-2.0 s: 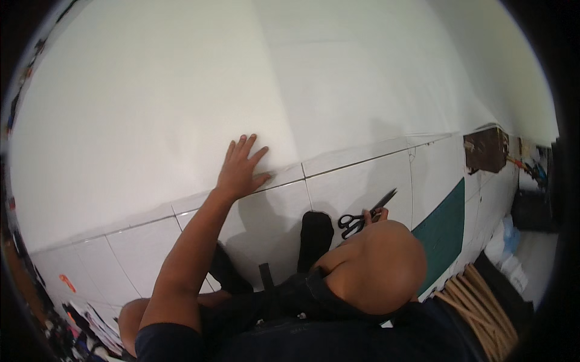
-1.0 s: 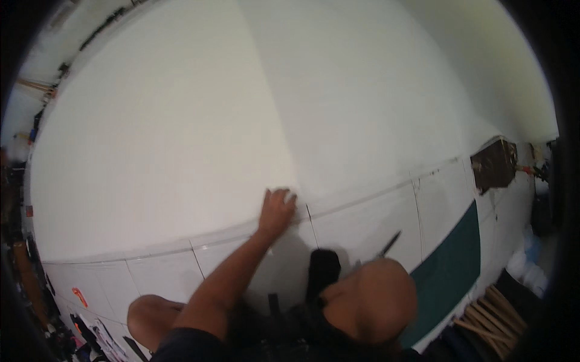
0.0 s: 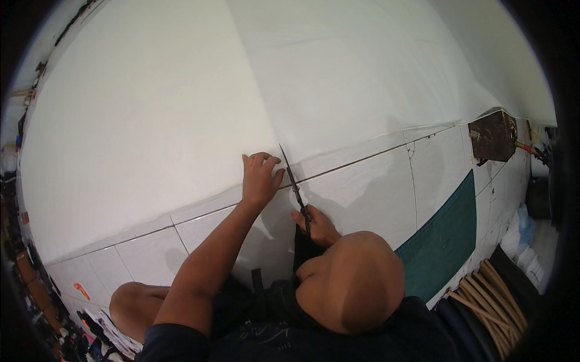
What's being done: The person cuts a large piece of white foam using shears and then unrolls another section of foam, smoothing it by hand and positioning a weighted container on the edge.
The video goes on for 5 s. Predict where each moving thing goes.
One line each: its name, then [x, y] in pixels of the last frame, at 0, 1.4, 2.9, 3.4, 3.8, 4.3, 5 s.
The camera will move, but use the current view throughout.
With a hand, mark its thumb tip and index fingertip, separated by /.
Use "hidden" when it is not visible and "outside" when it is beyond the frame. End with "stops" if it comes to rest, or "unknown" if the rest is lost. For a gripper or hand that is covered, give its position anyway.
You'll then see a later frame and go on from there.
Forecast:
large black shears: [295, 188] [282, 143] [254, 73] [246, 54] [240, 37] [234, 24] [227, 15]
left hand: [281, 172]/[279, 162] [274, 193]/[275, 170] [286, 193]/[286, 163] [285, 194]/[287, 165] [285, 194]/[288, 166] [285, 195]/[287, 167] [221, 38]/[202, 30]
right hand: [295, 212]/[303, 222] [278, 162]/[290, 173] [248, 80]/[259, 101] [238, 57]/[251, 76] [232, 40]/[246, 57] [224, 25]/[236, 40] [220, 18]/[229, 31]

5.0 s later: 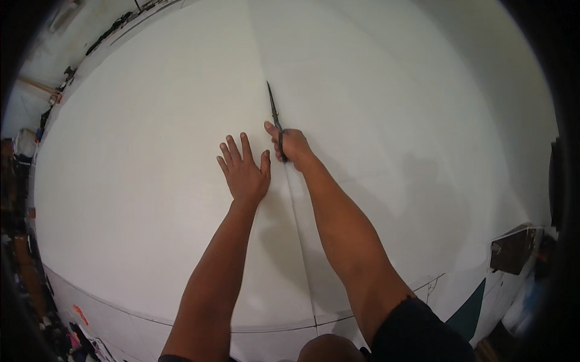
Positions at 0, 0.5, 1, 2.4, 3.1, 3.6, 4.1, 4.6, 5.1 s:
large black shears: [275, 119] [281, 124] [279, 102] [264, 49] [266, 52] [264, 41] [258, 25] [256, 15] [254, 7]
left hand: [266, 158]/[243, 139] [272, 166]/[252, 147] [276, 172]/[254, 156] [277, 184]/[256, 165] [246, 57]/[234, 50] unknown
right hand: [266, 124]/[275, 143] [274, 138]/[285, 158] [272, 113]/[284, 131] [255, 52]/[265, 68] [259, 59]/[269, 72] [257, 43]/[265, 59] [253, 27]/[259, 41] [250, 17]/[259, 27] [248, 6]/[255, 19]

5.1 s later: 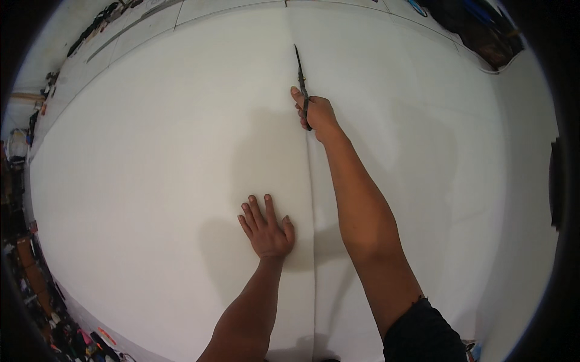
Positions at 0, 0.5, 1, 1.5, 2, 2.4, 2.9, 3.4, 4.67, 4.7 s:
large black shears: [303, 85] [289, 49] [283, 23] [287, 13] [383, 192] [371, 307] outside outside outside outside
white foam sheet with roll: [421, 190] [421, 190] [421, 190] [421, 190] [421, 190] [421, 190] [421, 190] [421, 190] [452, 337] [459, 336]
left hand: [284, 219]/[265, 197] [283, 222]/[264, 200] [284, 224]/[264, 202] [285, 224]/[265, 203] [283, 218]/[264, 196] [292, 218]/[272, 198] [261, 335]/[255, 320] outside outside outside
right hand: [293, 85]/[300, 110] [287, 61]/[297, 84] [284, 36]/[292, 57] [285, 25]/[291, 41] [364, 220]/[367, 210] [357, 304]/[375, 300] [364, 306]/[379, 301] outside outside/[422, 361] outside/[430, 361]

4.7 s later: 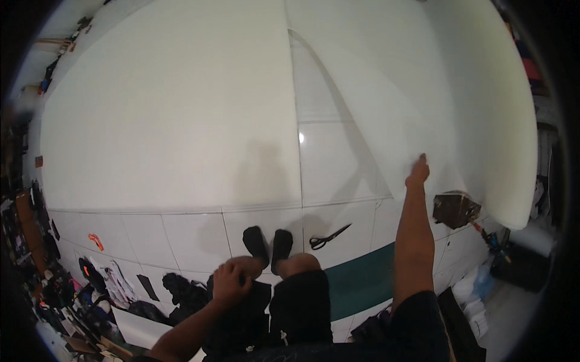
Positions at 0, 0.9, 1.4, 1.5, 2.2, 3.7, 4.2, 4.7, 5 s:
white foam sheet with roll: [417, 101] [458, 66] [439, 30] [430, 30] outside [54, 104] [31, 171] [36, 164] [25, 172]
left hand: [248, 280]/[242, 269] [472, 181]/[464, 126] [257, 321]/[226, 225] [150, 295]/[142, 260] [144, 342]/[148, 345] [57, 281]/[59, 282] [39, 255]/[41, 255] [22, 231]/[23, 231] [12, 201]/[13, 201]
right hand: [423, 155]/[416, 159] [439, 213]/[434, 185] [441, 29]/[436, 36] [424, 17]/[418, 28] [74, 39]/[93, 19] [23, 143]/[25, 141] [17, 172]/[18, 169] [23, 175]/[24, 172] [17, 179]/[18, 178]

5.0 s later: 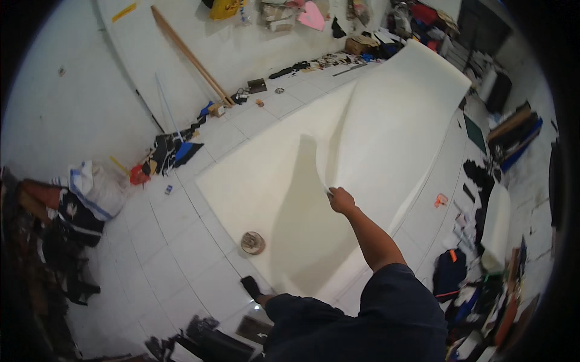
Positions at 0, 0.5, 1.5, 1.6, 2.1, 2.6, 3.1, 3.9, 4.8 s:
white foam sheet with roll: [390, 140] [341, 140] [304, 206] [304, 202] [300, 217] [312, 217] [308, 209] [252, 200] [282, 209]
left hand: outside [184, 278]/[186, 278] [184, 283]/[192, 281] [178, 309]/[186, 308] [204, 277]/[205, 278] [269, 216]/[259, 210] [271, 209]/[269, 210] [199, 129]/[198, 124] [214, 202]/[214, 196]
right hand: [329, 195]/[331, 192] [270, 224]/[273, 221] [260, 273]/[264, 267] [260, 273]/[265, 267] [267, 283]/[270, 280] [274, 284]/[278, 284] [288, 288]/[293, 289] [322, 262]/[334, 265] [282, 293]/[286, 294]

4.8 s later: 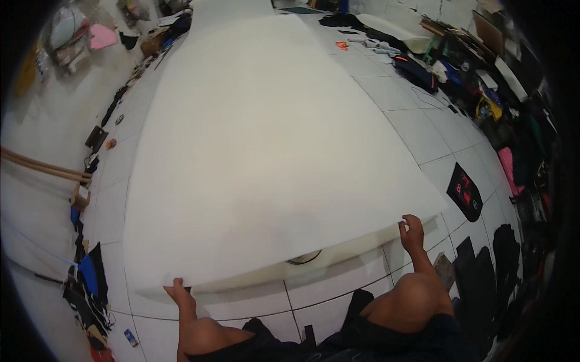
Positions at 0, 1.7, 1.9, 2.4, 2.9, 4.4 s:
white foam sheet with roll: [263, 149] [277, 131] [283, 166] [294, 167] [269, 187] [267, 207]
round weighted can: [304, 257] [304, 257] [304, 257] [304, 257] [304, 257] [318, 296]
left hand: [178, 279]/[168, 274] [104, 232]/[101, 229] [156, 274]/[152, 273] [166, 279]/[164, 280] [200, 267]/[206, 266] [201, 272]/[205, 278]
right hand: [402, 224]/[405, 218] [423, 136]/[429, 128] [407, 205]/[410, 197] [399, 224]/[401, 220] [390, 231]/[397, 236] [323, 303]/[325, 291]

